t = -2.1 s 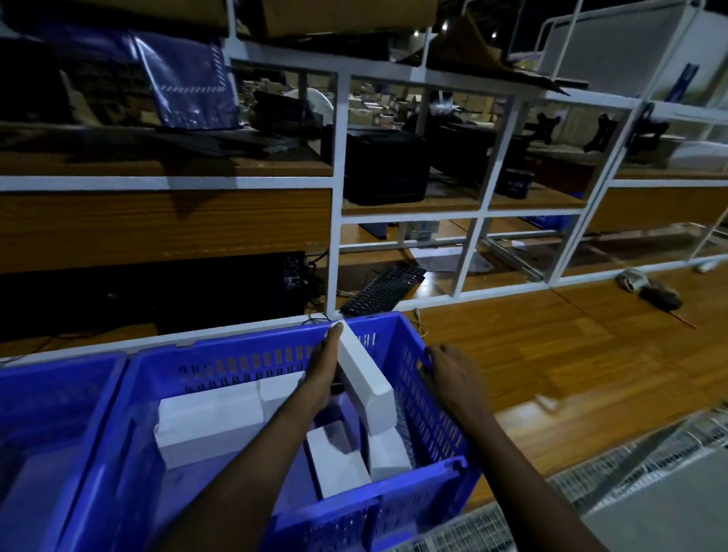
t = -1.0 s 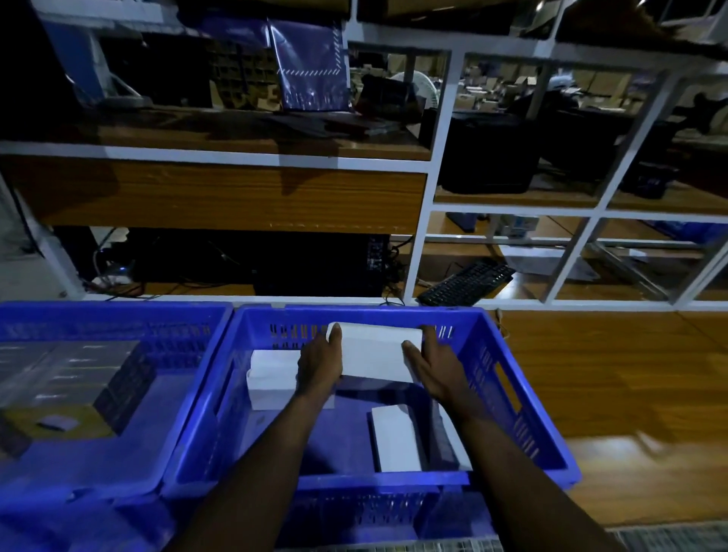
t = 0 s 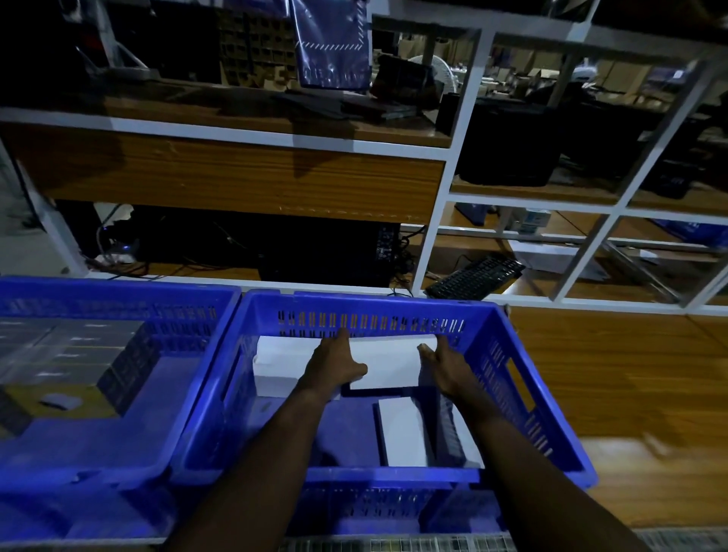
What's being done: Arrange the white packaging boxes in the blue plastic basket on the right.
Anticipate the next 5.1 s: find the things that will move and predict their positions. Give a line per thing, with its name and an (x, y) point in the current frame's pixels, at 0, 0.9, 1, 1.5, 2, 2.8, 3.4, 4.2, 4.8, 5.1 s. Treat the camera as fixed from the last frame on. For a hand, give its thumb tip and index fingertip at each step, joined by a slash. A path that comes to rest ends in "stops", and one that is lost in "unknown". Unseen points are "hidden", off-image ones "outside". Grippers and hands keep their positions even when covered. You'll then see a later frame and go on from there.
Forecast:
white packaging box: (462, 436) (462, 436) (462, 436) (462, 436) (462, 436) (462, 436) (467, 427) (461, 364) (365, 336) (352, 361)
left hand: (363, 370)/(345, 338) (364, 388)/(355, 399) (364, 393)/(355, 398) (362, 396)/(352, 394) (371, 387)/(372, 393) (456, 403)/(442, 400) (468, 426)/(447, 425) (445, 339)/(448, 350) (352, 323)/(338, 308) (328, 333)/(315, 316)
right hand: (422, 344)/(427, 332) (412, 383)/(424, 371) (416, 377)/(425, 370) (423, 372)/(426, 369) (424, 363)/(432, 366) (530, 383)/(531, 354) (530, 382)/(532, 351) (508, 374)/(509, 356) (382, 322)/(377, 335) (365, 355)/(360, 346)

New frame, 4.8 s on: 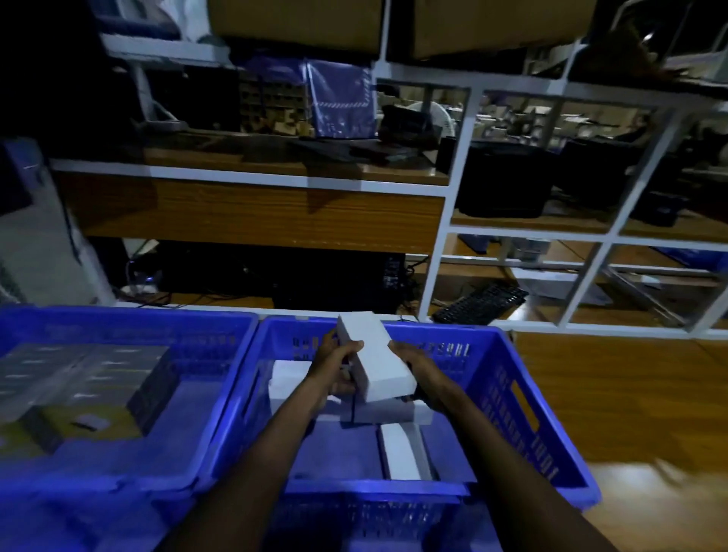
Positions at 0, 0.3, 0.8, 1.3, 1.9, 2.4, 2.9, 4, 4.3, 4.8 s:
white packaging box: (374, 357) (363, 382) (346, 410) (331, 415) (324, 419) (321, 420) (305, 415) stops
white packaging box: (404, 452) (404, 452) (404, 452) (404, 452) (404, 452) (404, 452) (404, 452) (412, 460) (420, 433) (395, 382)
left hand: (362, 345)/(349, 332) (340, 355)/(328, 340) (325, 382)/(324, 345) (306, 411)/(306, 381) (325, 446)/(316, 442) (324, 461)/(311, 454) (342, 434)/(334, 434) (372, 463)/(422, 433) (393, 442)/(420, 385) (394, 397)/(380, 352)
right hand: (390, 344)/(385, 357) (375, 375)/(370, 368) (368, 424)/(368, 396) (378, 422)/(370, 395) (376, 417)/(375, 427) (365, 413)/(362, 426) (378, 402)/(372, 400) (517, 408)/(512, 381) (511, 395)/(511, 367) (433, 350)/(427, 345)

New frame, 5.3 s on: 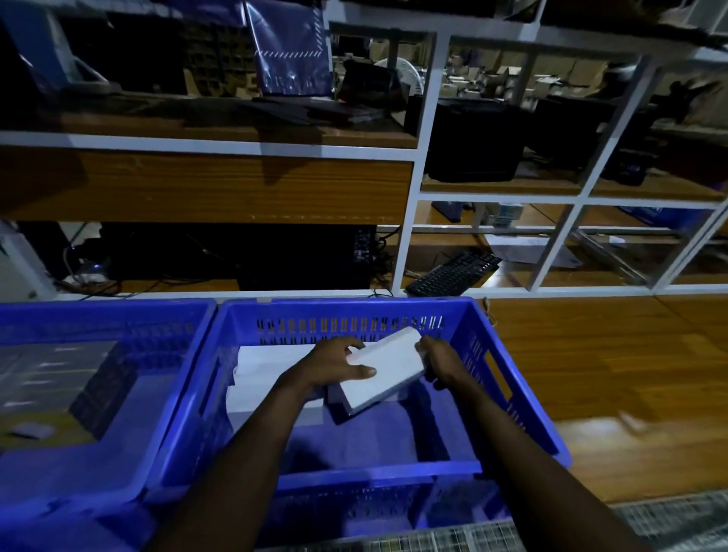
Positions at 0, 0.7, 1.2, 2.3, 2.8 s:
white packaging box: (380, 370) (365, 396) (363, 397) stops
left hand: (374, 370)/(363, 348) (344, 404)/(347, 368) (340, 413)/(337, 348) (307, 392)/(337, 348) (310, 408)/(337, 348)
right hand: (418, 345)/(419, 358) (407, 393)/(412, 373) (395, 386)/(397, 381) (375, 410)/(401, 354) (375, 406)/(402, 352)

